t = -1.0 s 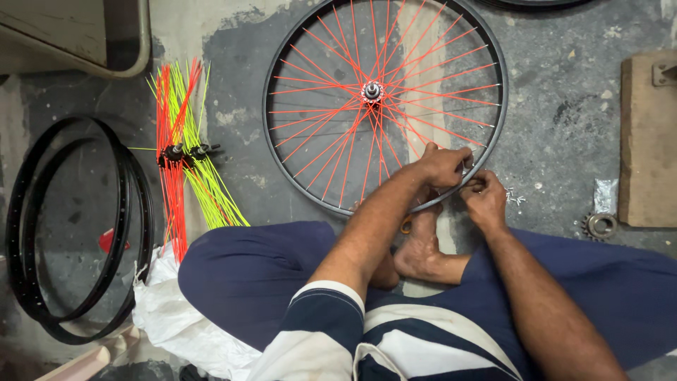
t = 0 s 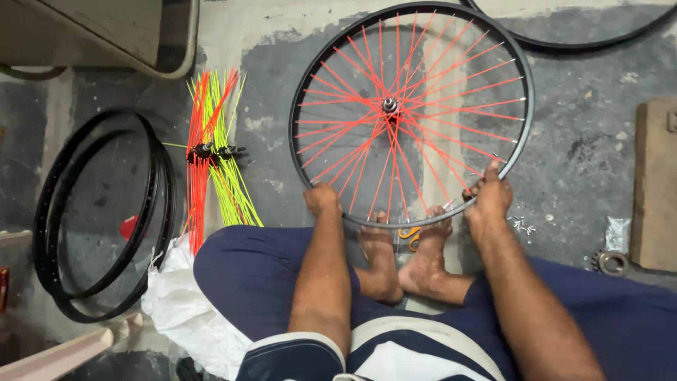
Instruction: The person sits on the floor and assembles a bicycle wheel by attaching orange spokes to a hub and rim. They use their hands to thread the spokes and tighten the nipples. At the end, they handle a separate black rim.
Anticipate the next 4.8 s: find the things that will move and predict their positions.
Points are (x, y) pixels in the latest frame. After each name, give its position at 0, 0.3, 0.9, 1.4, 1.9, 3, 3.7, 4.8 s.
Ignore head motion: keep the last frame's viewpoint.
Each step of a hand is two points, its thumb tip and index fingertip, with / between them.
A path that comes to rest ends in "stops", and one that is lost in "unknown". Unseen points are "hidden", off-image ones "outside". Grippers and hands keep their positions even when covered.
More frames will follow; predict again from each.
bicycle wheel with orange spokes: (410, 114) (361, 32) outside stops
bare black bicycle rim: (571, 19) (571, 19) (518, 14) (510, 19) outside (471, 37) (472, 43) (405, 79)
left hand: (316, 178)/(314, 190) (338, 138)/(340, 144) (372, 141)/(360, 100) (368, 131)/(365, 108) (356, 62)/(367, 52) (505, 106)/(490, 52) (486, 121)/(483, 72) (408, 177)/(409, 175)
right hand: (493, 162)/(487, 172) (439, 83)/(439, 79) (495, 79)/(521, 45) (466, 92)/(484, 95) (435, 77)/(425, 89) (392, 212)/(400, 201) (408, 206)/(407, 193) (488, 195)/(480, 179)

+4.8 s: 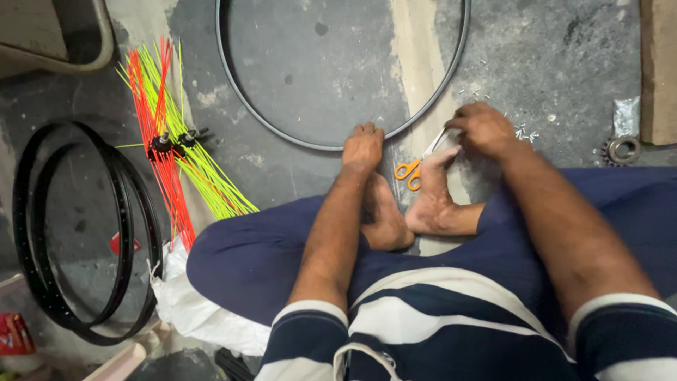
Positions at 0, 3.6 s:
bare black bicycle rim: (344, 37) (210, 49)
left hand: (376, 140)/(378, 137) (109, 150)/(76, 123)

